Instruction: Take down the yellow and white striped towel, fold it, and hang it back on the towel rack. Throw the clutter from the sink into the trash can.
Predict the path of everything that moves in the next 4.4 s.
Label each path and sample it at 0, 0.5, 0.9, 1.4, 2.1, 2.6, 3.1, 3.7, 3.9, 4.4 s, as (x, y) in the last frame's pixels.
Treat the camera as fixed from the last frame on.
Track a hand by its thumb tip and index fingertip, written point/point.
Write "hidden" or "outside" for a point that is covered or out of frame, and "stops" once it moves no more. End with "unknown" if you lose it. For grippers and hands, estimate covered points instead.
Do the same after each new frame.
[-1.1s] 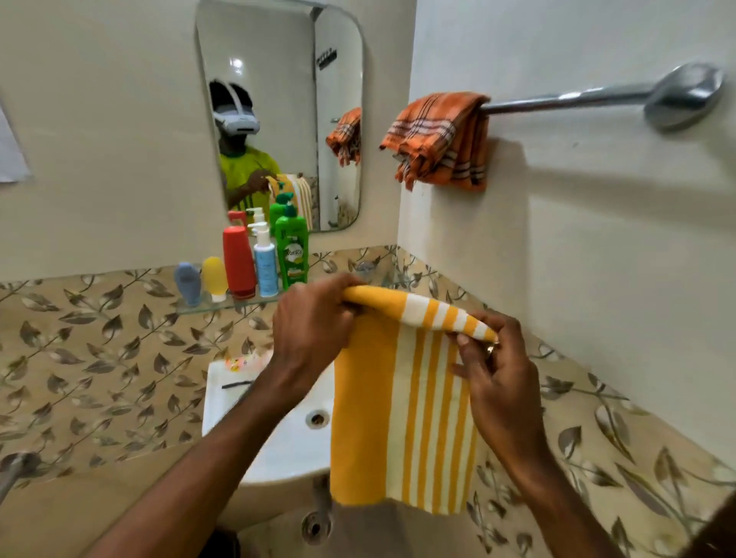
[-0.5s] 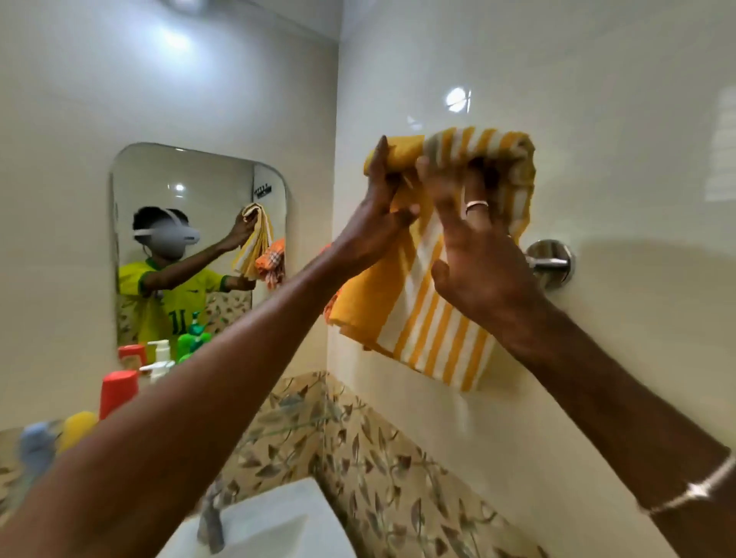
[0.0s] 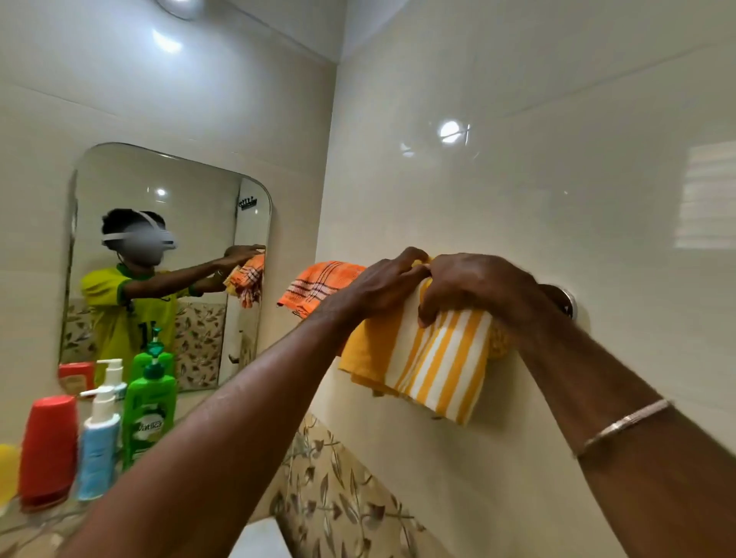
yellow and white striped towel: (421, 345) (440, 332) (426, 349) (424, 332) hidden hidden hidden hidden hidden hidden
left hand: (426, 269)/(422, 259) (405, 290)/(384, 291) (401, 315)/(387, 331) (303, 386)/(291, 384) outside outside outside outside stops
right hand: (417, 331)/(431, 294) (403, 306)/(435, 310) (391, 336)/(428, 293) (305, 334)/(313, 305) outside outside outside outside outside outside

